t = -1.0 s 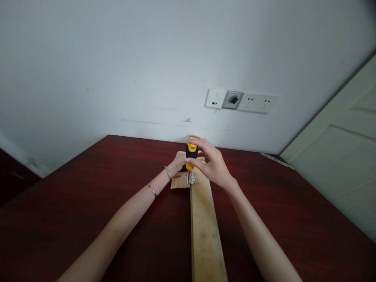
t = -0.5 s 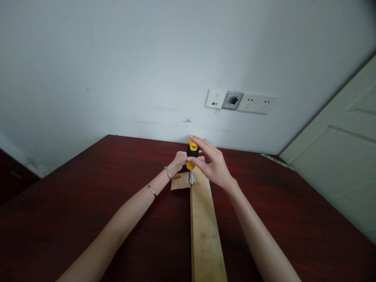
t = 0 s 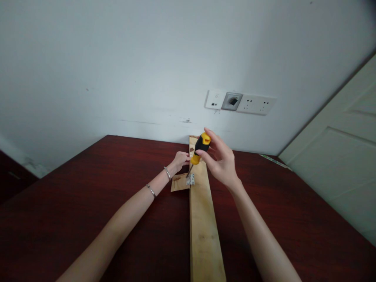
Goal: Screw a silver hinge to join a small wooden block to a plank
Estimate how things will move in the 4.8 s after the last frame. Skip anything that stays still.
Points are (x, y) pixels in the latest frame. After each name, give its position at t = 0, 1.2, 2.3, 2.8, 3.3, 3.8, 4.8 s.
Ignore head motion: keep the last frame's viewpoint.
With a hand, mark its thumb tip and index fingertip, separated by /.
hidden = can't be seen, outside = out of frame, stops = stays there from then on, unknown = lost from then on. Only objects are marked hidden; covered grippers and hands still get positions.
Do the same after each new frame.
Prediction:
right hand: (199, 153)/(202, 130) (203, 150)/(205, 132) (197, 152)/(198, 139) (200, 150)/(197, 141) (203, 148)/(195, 138) (205, 147)/(195, 141) (203, 150)/(195, 137)

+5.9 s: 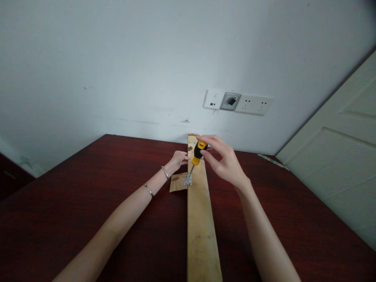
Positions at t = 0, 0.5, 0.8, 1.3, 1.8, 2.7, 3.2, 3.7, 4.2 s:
right hand: (204, 151)/(194, 141) (202, 155)/(194, 142) (198, 155)/(194, 144) (200, 153)/(198, 145) (200, 154)/(195, 142) (200, 152)/(203, 133) (203, 156)/(204, 137) (201, 158)/(201, 139) (200, 160)/(199, 141)

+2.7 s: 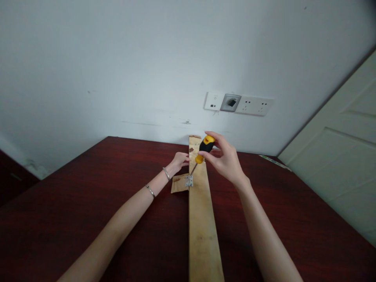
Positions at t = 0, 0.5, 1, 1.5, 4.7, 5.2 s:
yellow and black screwdriver: (200, 158) (201, 163) (200, 165) (199, 166) stops
right hand: (201, 153)/(204, 134) (204, 157)/(205, 139) (202, 159)/(201, 140) (201, 160)/(199, 142) (201, 158)/(197, 148) (204, 160)/(197, 150)

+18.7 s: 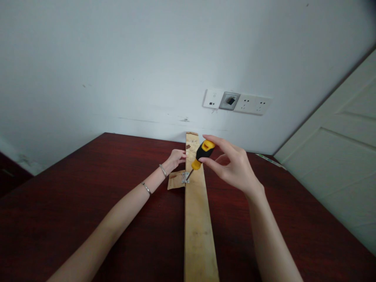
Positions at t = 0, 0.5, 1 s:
yellow and black screwdriver: (197, 163) (222, 156) (214, 172)
right hand: (203, 159)/(203, 137) (223, 140)/(230, 134) (211, 159)/(214, 157)

